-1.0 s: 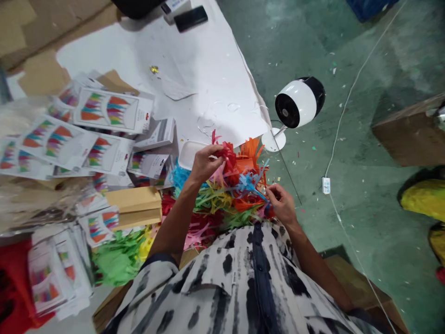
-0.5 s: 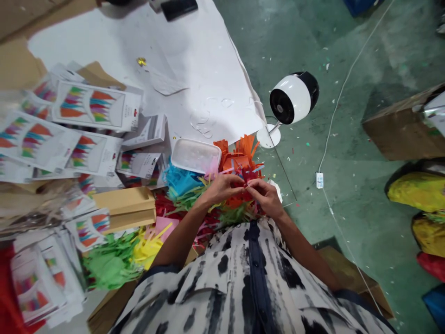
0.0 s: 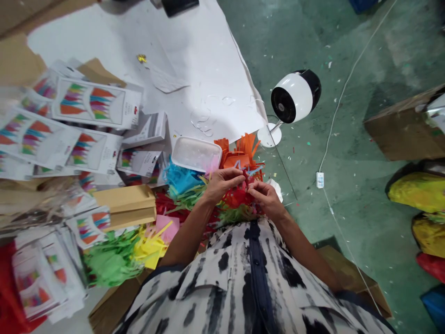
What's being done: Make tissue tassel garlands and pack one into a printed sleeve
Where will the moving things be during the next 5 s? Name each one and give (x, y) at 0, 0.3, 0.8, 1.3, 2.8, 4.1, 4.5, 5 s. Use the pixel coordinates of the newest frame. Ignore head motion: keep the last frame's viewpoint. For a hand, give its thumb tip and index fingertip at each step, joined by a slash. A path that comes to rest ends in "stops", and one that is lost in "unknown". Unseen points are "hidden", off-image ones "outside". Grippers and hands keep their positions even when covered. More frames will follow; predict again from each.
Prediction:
multicolour tassel garland on white string: (247, 190) (247, 190) (247, 191) (247, 191) (253, 199) (238, 192) stops
red tissue tassel: (238, 193) (240, 194) (241, 194) (245, 191) (253, 199) (230, 191) hidden hidden
yellow tissue tassel: (202, 191) (202, 191) (202, 191) (202, 191) (202, 191) (192, 193) (229, 200) (231, 201)
left hand: (245, 179)/(245, 178) (247, 178)/(247, 179) (248, 183)/(245, 182) (247, 189)/(248, 182) (256, 185)/(257, 185) (190, 189)/(192, 187) (237, 195)/(238, 194) (240, 186)/(240, 183)
right hand: (249, 190)/(249, 192) (248, 190)/(249, 192) (251, 186)/(251, 191) (253, 189)/(252, 192) (256, 191)/(253, 187) (267, 182)/(265, 187) (240, 190)/(238, 188) (239, 195)/(236, 198)

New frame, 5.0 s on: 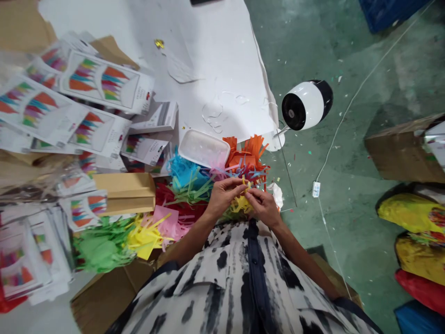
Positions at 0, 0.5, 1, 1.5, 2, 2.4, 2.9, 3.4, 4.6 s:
yellow tissue tassel: (241, 199) (244, 197) (241, 199) (246, 194) (247, 192) (247, 196) (229, 189) (226, 202) (229, 216)
green tissue tassel: (191, 191) (191, 191) (191, 191) (191, 191) (191, 191) (191, 191) (191, 191) (191, 191) (244, 212)
left hand: (248, 186)/(248, 183) (246, 184)/(245, 183) (248, 185)/(247, 186) (251, 181)/(246, 183) (253, 190)/(253, 188) (252, 185)/(251, 186) (252, 196)/(253, 190) (200, 205)/(207, 202) (242, 186)/(246, 185)
right hand: (245, 194)/(241, 197) (247, 192)/(244, 194) (247, 193)/(245, 196) (257, 189)/(258, 174) (254, 187)/(253, 184) (253, 190)/(253, 190) (255, 188)/(255, 189) (249, 191)/(249, 193) (252, 198)/(253, 204)

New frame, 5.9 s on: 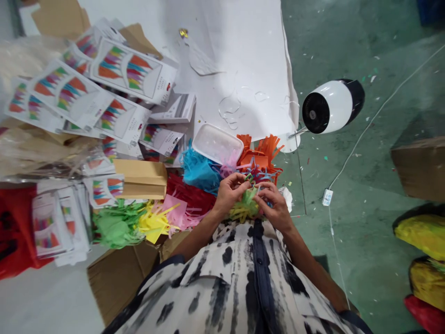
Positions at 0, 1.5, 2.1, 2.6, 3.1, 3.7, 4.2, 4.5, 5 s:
left hand: (252, 183)/(247, 183) (254, 188)/(253, 192) (254, 189)/(251, 193) (254, 188)/(251, 194) (254, 189)/(250, 195) (255, 188)/(250, 194) (256, 189)/(250, 197) (258, 195)/(254, 195) (257, 193)/(255, 195)

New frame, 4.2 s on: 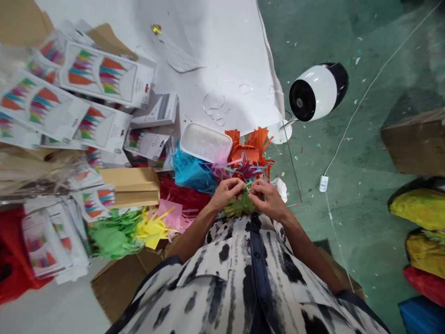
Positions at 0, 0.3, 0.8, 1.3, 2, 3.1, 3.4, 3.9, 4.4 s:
multicolour tassel garland on white string: (247, 190) (248, 190) (248, 190) (249, 192) (249, 189) (252, 191) (253, 194) (250, 193) (255, 198)
left hand: (247, 183)/(243, 192) (250, 189)/(246, 189) (249, 187)/(247, 189) (252, 195)/(250, 197) (250, 183)/(250, 185) (253, 195)/(248, 194) (254, 195)/(253, 194) (254, 194)/(254, 194) (253, 191)/(251, 192)
right hand: (250, 195)/(254, 200) (252, 191)/(257, 197) (250, 189)/(254, 198) (251, 189)/(251, 190) (249, 193)/(251, 191) (262, 186)/(259, 189) (266, 188)/(260, 192) (256, 192)/(255, 189) (269, 188)/(268, 191)

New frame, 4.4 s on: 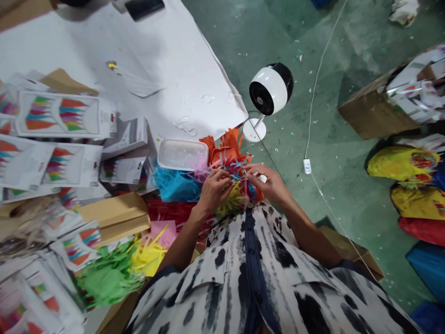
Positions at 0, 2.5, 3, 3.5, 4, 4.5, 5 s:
multicolour tassel garland on white string: (238, 190) (308, 206) (314, 199) (250, 302) (259, 259) (248, 266) (237, 271)
right hand: (245, 176)/(246, 180) (338, 183)/(337, 183) (339, 174)/(338, 176) (317, 155)/(301, 140) (276, 220)/(277, 221) (268, 231)/(275, 233) (244, 239)/(251, 235)

